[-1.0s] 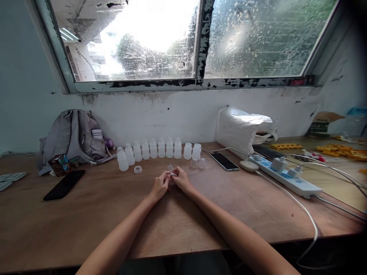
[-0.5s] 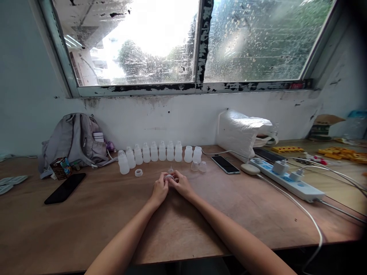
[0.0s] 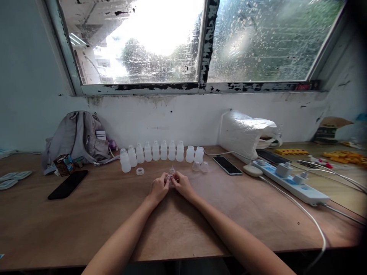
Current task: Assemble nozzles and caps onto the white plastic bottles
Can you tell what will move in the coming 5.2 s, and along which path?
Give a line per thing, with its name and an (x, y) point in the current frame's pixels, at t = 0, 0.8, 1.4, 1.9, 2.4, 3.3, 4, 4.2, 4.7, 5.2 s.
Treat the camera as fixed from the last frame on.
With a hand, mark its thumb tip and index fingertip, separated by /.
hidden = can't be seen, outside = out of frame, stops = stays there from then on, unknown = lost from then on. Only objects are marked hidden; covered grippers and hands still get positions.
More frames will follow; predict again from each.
white plastic bottle: (190, 154) (190, 154) (186, 158) (179, 177) (176, 174) (179, 176) (178, 176) (178, 176) (179, 176) (182, 180)
left hand: (169, 179)/(170, 177) (169, 182)/(170, 178) (167, 178)/(165, 176) (166, 177)/(165, 176) (162, 171)/(163, 175) (163, 170)/(163, 175) (163, 171)/(164, 171) (163, 171)/(164, 170) (164, 172)/(162, 169) (166, 174)/(162, 167)
right hand: (171, 178)/(171, 179) (183, 167)/(181, 159) (187, 152)/(187, 151) (179, 168)/(179, 165) (175, 183)/(177, 172) (180, 181)/(178, 169) (181, 172)/(181, 171) (181, 173)/(181, 172) (181, 173)/(181, 172) (182, 172)/(178, 179)

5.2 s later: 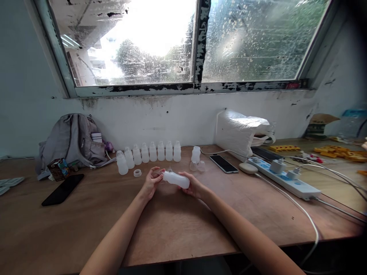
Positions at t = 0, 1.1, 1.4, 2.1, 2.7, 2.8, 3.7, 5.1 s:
white plastic bottle: (179, 180) (171, 189) (170, 190) (167, 178) (163, 177) (163, 177) (164, 179) (168, 182)
white collar with clear nozzle: (166, 176) (161, 181) (160, 181) (161, 165) (163, 164) (164, 164) (176, 175) (180, 183)
clear plastic cap: (193, 166) (193, 166) (193, 166) (193, 166) (192, 168) (192, 169) (185, 170) (187, 184)
left hand: (163, 175)/(159, 168) (161, 174)/(159, 170) (161, 171)/(159, 167) (168, 174)/(166, 170) (165, 173)/(163, 170) (165, 173)/(163, 172) (168, 177)/(162, 173) (166, 173)/(164, 175)
right hand: (180, 172)/(176, 180) (171, 182)/(167, 189) (171, 182)/(165, 190) (181, 173)/(181, 170) (195, 170)/(194, 164) (195, 170)/(193, 166) (190, 166)/(190, 166) (186, 168)/(178, 177)

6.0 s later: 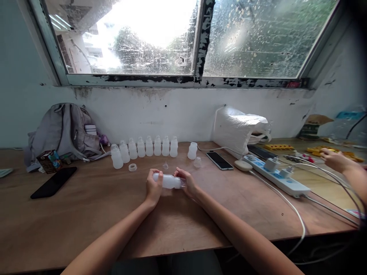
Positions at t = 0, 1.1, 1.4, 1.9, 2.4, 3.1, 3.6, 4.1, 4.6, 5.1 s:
white plastic bottle: (165, 181) (173, 184) (172, 184) (171, 183) (166, 173) (169, 172) (182, 158) (181, 148) stops
white collar with clear nozzle: (177, 183) (185, 180) (184, 179) (183, 177) (172, 163) (170, 161) (184, 149) (182, 142) stops
white screw collar ring: (132, 167) (132, 167) (132, 167) (132, 167) (132, 167) (132, 167) (132, 167) (132, 167) (132, 167) (153, 175)
clear plastic cap: (182, 183) (190, 179) (190, 178) (189, 176) (174, 158) (171, 157) (184, 145) (183, 139) stops
left hand: (161, 172)/(160, 174) (173, 188)/(175, 177) (173, 191)/(175, 176) (171, 189)/(173, 177) (169, 181)/(164, 170) (172, 187)/(166, 174) (160, 178)/(156, 169) (159, 178)/(156, 169) (146, 172)/(141, 164) (156, 176)/(154, 168)
right hand: (177, 168)/(176, 176) (190, 163)/(190, 167) (192, 162)/(190, 166) (191, 162)/(189, 165) (177, 172)/(176, 164) (169, 178)/(173, 167) (180, 161)/(185, 158) (180, 154)/(185, 151) (167, 167)/(168, 163) (173, 171)/(170, 168)

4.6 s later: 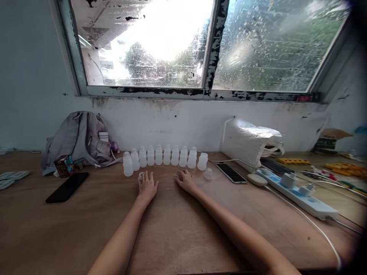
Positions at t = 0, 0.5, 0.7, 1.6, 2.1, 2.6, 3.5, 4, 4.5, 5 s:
white screw collar ring: (142, 176) (165, 185) (167, 186) (172, 184) (172, 182) (175, 185) (176, 187) (177, 187) stops
clear silicone nozzle: (175, 176) (182, 180) (182, 182) (176, 184) (175, 183) (177, 185) (177, 187) stops
left hand: (157, 181)/(152, 173) (168, 187)/(166, 178) (172, 189)/(169, 181) (175, 182)/(176, 180) (171, 179)/(175, 179) (176, 182)/(179, 184) (176, 184)/(179, 182) (177, 184)/(180, 183) (178, 185)/(180, 184) (180, 190)/(181, 185)
right hand: (178, 177)/(179, 173) (185, 183)/(181, 179) (185, 184)/(182, 180) (178, 190)/(175, 181) (179, 187)/(177, 180) (177, 187)/(178, 180) (179, 185)/(180, 184) (179, 185)/(182, 185) (180, 185)/(183, 186) (181, 187)/(183, 187)

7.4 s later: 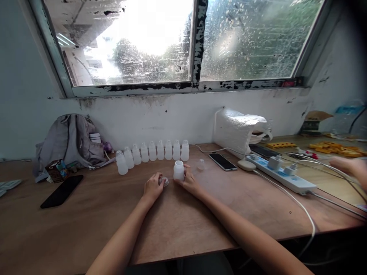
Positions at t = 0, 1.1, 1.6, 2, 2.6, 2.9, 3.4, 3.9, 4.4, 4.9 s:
white plastic bottle: (179, 171) (176, 174) (177, 174) (177, 172) (176, 175) (176, 175) (176, 174) (176, 175) (176, 176) (178, 180)
white screw collar ring: (165, 182) (163, 172) (162, 172) (164, 172) (162, 176) (163, 176) stops
clear silicone nozzle: (166, 181) hidden hidden hidden (158, 177) (158, 176) (158, 175) hidden hidden hidden
left hand: (166, 178)/(163, 176) (159, 171)/(160, 173) (159, 171)/(159, 172) (160, 173)/(160, 170) (157, 172)/(157, 171) (161, 174)/(159, 172) (155, 170)/(155, 172) (160, 172)/(158, 171) (162, 173)/(162, 173) (164, 174)/(164, 173)
right hand: (176, 179)/(181, 164) (180, 179)/(178, 168) (179, 179)/(179, 168) (180, 174)/(182, 166) (178, 176)/(180, 168) (179, 176)/(180, 168) (179, 175)/(180, 169) (179, 175)/(181, 169) (181, 173)/(181, 171) (183, 171)/(182, 183)

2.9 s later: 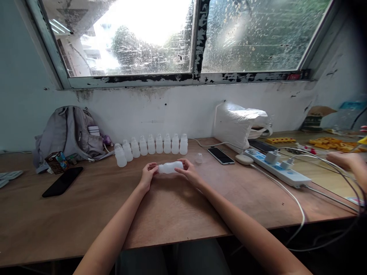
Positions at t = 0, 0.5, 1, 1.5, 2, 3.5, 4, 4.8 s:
white plastic bottle: (173, 167) (173, 167) (173, 167) (173, 168) (175, 172) (164, 173) stops
white screw collar ring: (161, 169) (160, 167) (161, 167) (161, 167) (163, 168) (168, 164) (173, 163) (176, 167)
clear silicone nozzle: (156, 168) (156, 167) hidden hidden hidden (170, 159) (176, 160) (179, 165)
clear plastic cap: (199, 158) (199, 158) (199, 158) (199, 158) (199, 158) (199, 158) (199, 159) (180, 165)
left hand: (158, 166)/(157, 164) (153, 162)/(152, 164) (157, 164)/(156, 163) (159, 165)/(159, 165) (161, 166)/(161, 166) (168, 172)/(163, 161) (169, 176)/(167, 168) (168, 177)/(166, 170)
right hand: (176, 169)/(177, 161) (176, 167)/(178, 161) (176, 167)/(178, 162) (178, 166)/(178, 163) (180, 164)/(179, 175) (188, 164)/(188, 154) (197, 161)/(197, 155) (180, 164)/(180, 162)

